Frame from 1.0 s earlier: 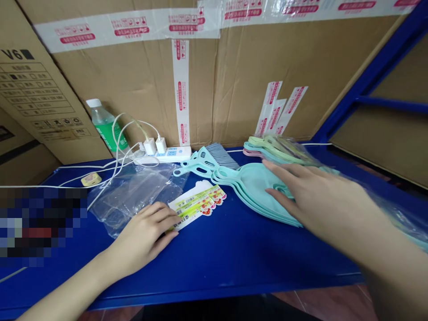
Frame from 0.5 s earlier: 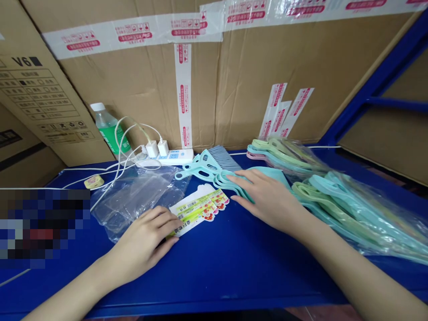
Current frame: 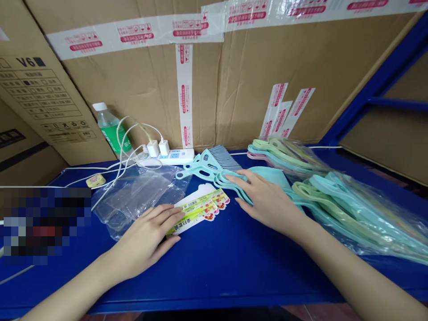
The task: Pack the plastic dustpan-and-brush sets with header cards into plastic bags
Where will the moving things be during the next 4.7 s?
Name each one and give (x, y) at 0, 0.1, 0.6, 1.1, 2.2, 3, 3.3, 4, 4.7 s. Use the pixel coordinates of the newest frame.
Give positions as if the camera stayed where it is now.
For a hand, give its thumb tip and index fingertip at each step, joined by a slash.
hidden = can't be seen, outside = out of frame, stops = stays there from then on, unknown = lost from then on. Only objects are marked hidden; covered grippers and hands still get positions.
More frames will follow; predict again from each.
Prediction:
teal plastic dustpan: (272, 178) (272, 178) (272, 178) (272, 178) (272, 178) (272, 178) (272, 178) (265, 176) (248, 167)
left hand: (177, 234)/(188, 216) (176, 233)/(187, 216) (175, 232)/(187, 218) (173, 229)/(184, 218) (177, 227)/(182, 222) (171, 221)/(177, 217) (174, 226)/(181, 223) stops
right hand: (239, 194)/(224, 177) (240, 193)/(225, 177) (239, 189)/(225, 173) (243, 191)/(227, 177) (227, 204)/(216, 189) (216, 219)/(204, 212) (220, 211)/(208, 204) (251, 187)/(238, 175) (246, 182)/(231, 167)

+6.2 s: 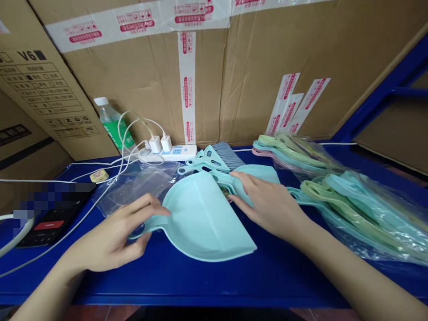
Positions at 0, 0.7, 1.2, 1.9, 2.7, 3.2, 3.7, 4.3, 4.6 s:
teal plastic dustpan: (199, 218) (201, 232) (200, 225) (202, 223) stops
stack of teal dustpans: (262, 180) (275, 182) (277, 182) (278, 182) (280, 205) stops
left hand: (147, 227)/(174, 221) (143, 236)/(171, 233) (146, 236)/(172, 230) (153, 226)/(175, 222) stops
right hand: (234, 192)/(229, 176) (254, 198)/(235, 176) (259, 199)/(241, 182) (242, 195)/(236, 179) (246, 180)/(243, 182) (245, 183)/(239, 186) (256, 181)/(243, 185) (261, 184)/(261, 190) (259, 183)/(248, 189)

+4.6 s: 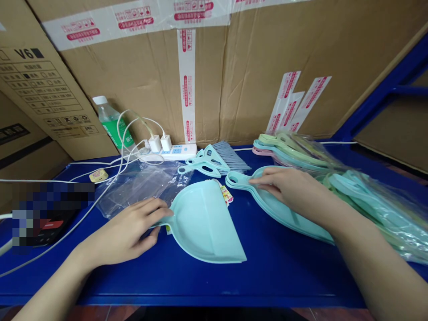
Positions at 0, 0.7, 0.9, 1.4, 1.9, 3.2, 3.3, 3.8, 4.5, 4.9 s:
left hand: (154, 225)/(174, 221) (155, 224)/(175, 220) (155, 224)/(175, 220) (154, 227)/(173, 223) (152, 229)/(172, 224) (151, 226)/(172, 219) (152, 226)/(172, 220) (152, 224)/(172, 219) (150, 221)/(170, 213) (151, 223)/(170, 214)
right hand: (259, 182)/(248, 188) (268, 184)/(268, 191) (268, 184)/(269, 195) (258, 168)/(253, 169) (258, 158)/(257, 166) (252, 161)/(254, 169) (255, 158)/(250, 163) (229, 176)/(229, 174) (235, 183)/(235, 176) (235, 182)/(228, 174)

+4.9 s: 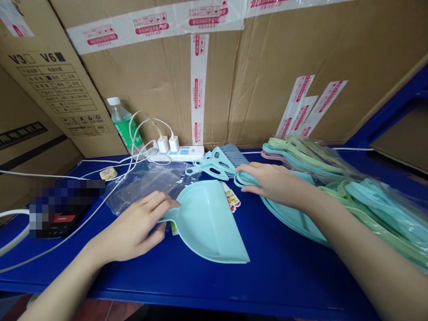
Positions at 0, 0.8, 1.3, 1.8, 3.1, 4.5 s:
teal plastic dustpan: (207, 221) (207, 224) (208, 228) (207, 245) (200, 247) (207, 242)
teal hand brush with grey bristles: (221, 160) (218, 160) (219, 158) (197, 184) (201, 211) (207, 221)
stack of teal dustpans: (292, 207) (284, 201) stops
left hand: (160, 222)/(180, 214) (160, 229)/(181, 217) (164, 227)/(184, 212) (169, 212)/(166, 182) (175, 219)/(179, 216) (173, 226)/(181, 216)
right hand: (244, 185)/(237, 177) (221, 168)/(221, 168) (219, 168)/(222, 170) (192, 206)/(199, 202) (199, 236)/(204, 240) (219, 204)/(208, 202)

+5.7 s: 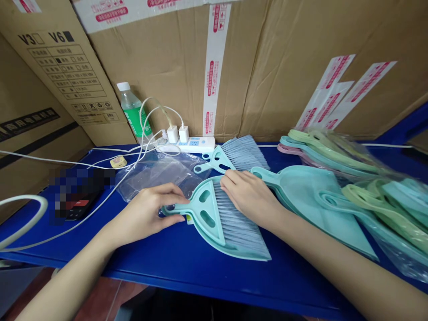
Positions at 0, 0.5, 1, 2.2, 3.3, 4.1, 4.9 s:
right hand: (225, 181)/(224, 190) (231, 182)/(229, 191) (237, 179)/(235, 188) (224, 184)/(224, 192) (240, 185)/(238, 191) (224, 188)/(222, 190) (225, 182)/(226, 192)

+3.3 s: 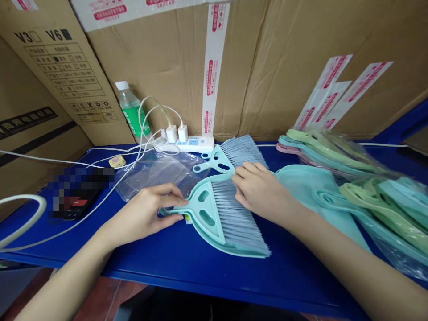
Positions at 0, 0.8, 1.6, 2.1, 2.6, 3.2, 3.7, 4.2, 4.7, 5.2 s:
right hand: (239, 185)/(237, 190) (223, 188)/(221, 190) (224, 181)/(225, 191) (227, 182)/(227, 194) (221, 182)/(223, 193) (219, 185)/(222, 195) (220, 184)/(217, 193) (223, 183)/(222, 195) (224, 182)/(224, 192) (230, 183)/(230, 192)

